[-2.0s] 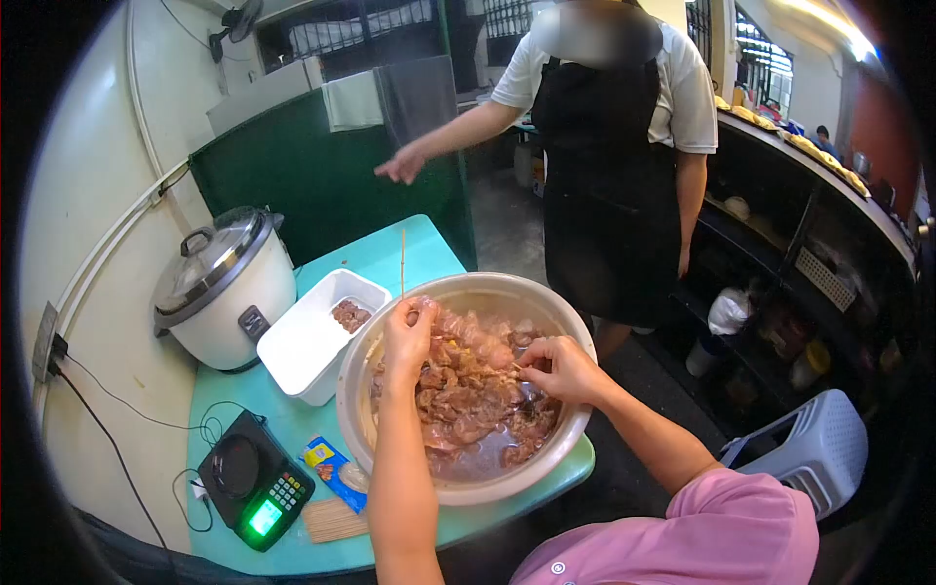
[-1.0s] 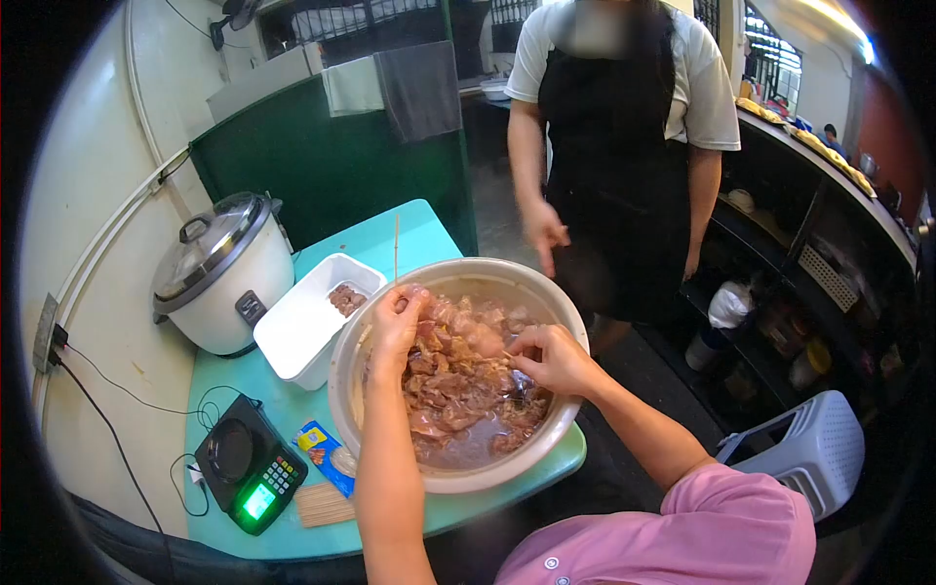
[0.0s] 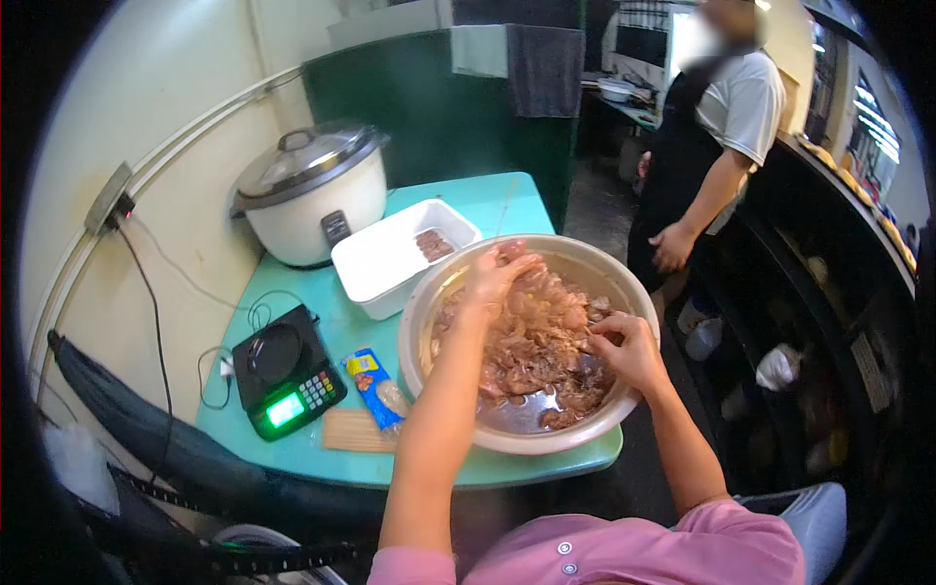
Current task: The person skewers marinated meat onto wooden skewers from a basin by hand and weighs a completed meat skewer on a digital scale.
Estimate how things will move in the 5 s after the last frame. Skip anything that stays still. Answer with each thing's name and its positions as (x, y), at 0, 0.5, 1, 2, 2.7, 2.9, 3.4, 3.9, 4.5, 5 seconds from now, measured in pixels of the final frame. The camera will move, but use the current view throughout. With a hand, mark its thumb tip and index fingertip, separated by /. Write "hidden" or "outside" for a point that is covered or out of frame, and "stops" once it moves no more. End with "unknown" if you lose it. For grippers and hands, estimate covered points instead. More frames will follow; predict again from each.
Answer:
left hand: (532, 251)/(526, 240) (522, 243)/(527, 245) (505, 239)/(519, 245) (507, 237)/(515, 253) (512, 240)/(512, 252) (512, 239)/(512, 252) (512, 242)/(514, 258) stops

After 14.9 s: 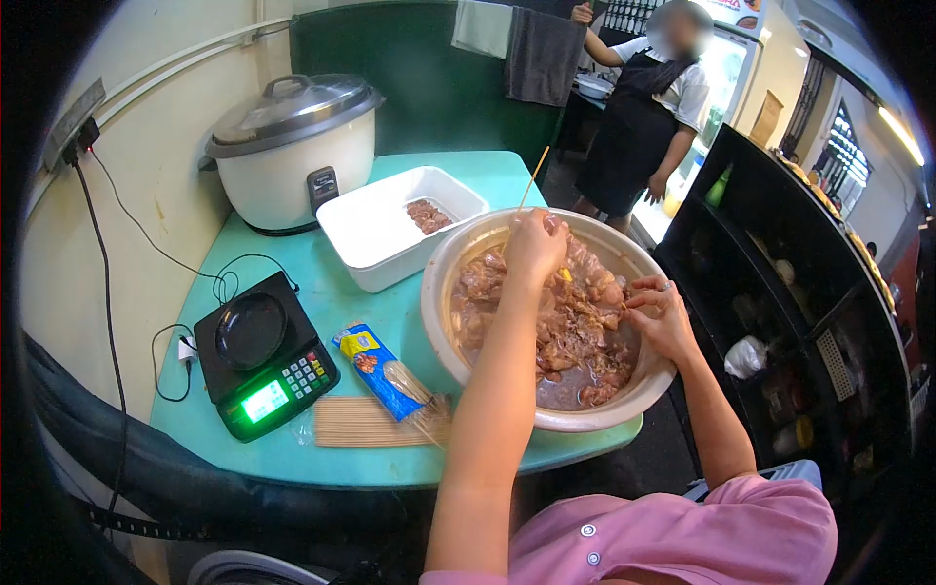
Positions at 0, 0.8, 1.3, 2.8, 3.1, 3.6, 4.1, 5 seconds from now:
left hand: (564, 221)/(547, 212) (561, 211)/(558, 209) (567, 207)/(563, 201) (559, 201)/(556, 196) (555, 199)/(559, 202) (556, 199)/(560, 202) (565, 210)/(559, 202) (577, 219)/(568, 213)

